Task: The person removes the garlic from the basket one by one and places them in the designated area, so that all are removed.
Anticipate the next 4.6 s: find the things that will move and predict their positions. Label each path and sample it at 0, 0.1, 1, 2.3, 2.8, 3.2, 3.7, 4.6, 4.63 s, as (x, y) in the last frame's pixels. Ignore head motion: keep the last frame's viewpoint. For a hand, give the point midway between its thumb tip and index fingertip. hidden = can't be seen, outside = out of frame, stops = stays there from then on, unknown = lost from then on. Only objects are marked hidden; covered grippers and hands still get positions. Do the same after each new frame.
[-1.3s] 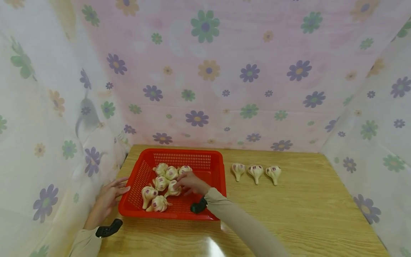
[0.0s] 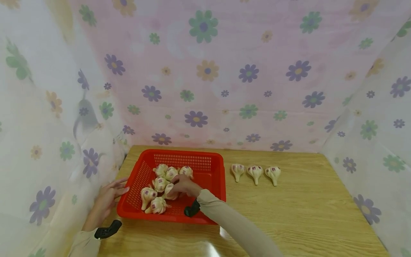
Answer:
white garlic bulb: (170, 191) (171, 192) (176, 190) (201, 172) (212, 171) (219, 170) (224, 172) (239, 169) (240, 169)
right hand: (174, 191) (174, 191) (179, 188) (204, 171) (216, 168) (223, 168) (229, 169) (244, 167) (244, 167)

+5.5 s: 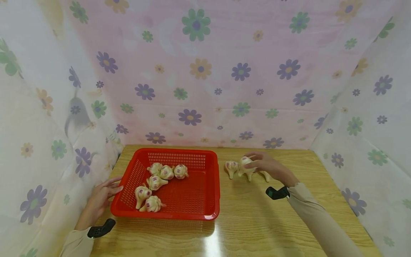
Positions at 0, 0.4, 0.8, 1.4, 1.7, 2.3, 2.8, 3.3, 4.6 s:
white garlic bulb: (246, 164) (252, 165) (259, 165) (267, 166) (271, 167) (276, 169) (280, 170) (284, 171) (284, 168)
right hand: (251, 162) (257, 161) (263, 162) (272, 164) (275, 164) (281, 165) (284, 167) (287, 168) (291, 167)

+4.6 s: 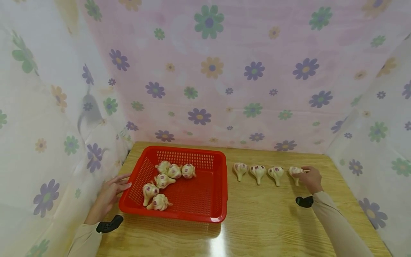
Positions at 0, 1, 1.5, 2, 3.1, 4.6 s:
right hand: (304, 172) (300, 162) (283, 156) (260, 161) (211, 173) (183, 187)

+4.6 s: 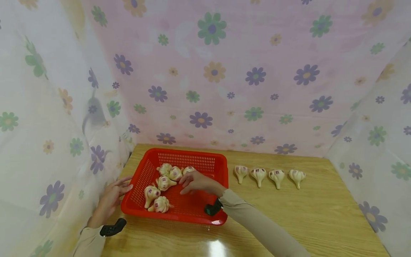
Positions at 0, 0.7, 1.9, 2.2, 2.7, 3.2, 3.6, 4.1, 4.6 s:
white garlic bulb: (161, 204) (161, 204) (163, 206) (164, 204) (169, 200) (176, 194) (181, 189) (188, 186) (195, 183)
right hand: (185, 189) (174, 195) (166, 205) (172, 203) (175, 197) (180, 192) (185, 188) (193, 185) (201, 182)

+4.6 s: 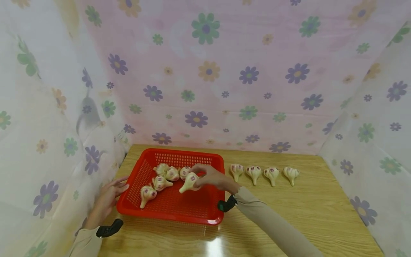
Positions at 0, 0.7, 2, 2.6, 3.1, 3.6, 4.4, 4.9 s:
white garlic bulb: (191, 181) (208, 176) (237, 171) (251, 173) (265, 171) (279, 172) (296, 171) (303, 171)
right hand: (197, 181) (212, 174) (242, 169) (256, 169) (270, 168) (285, 167) (301, 166) (308, 167)

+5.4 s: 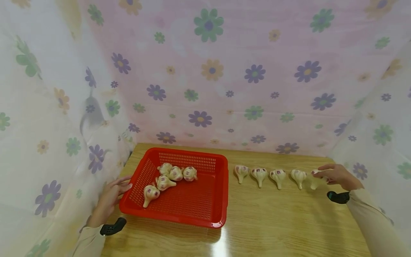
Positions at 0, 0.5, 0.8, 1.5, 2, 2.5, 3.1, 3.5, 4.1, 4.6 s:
right hand: (322, 172) (323, 174) (324, 174) (328, 176) (325, 171) (308, 159) (282, 156) (263, 158) (239, 161) (225, 164)

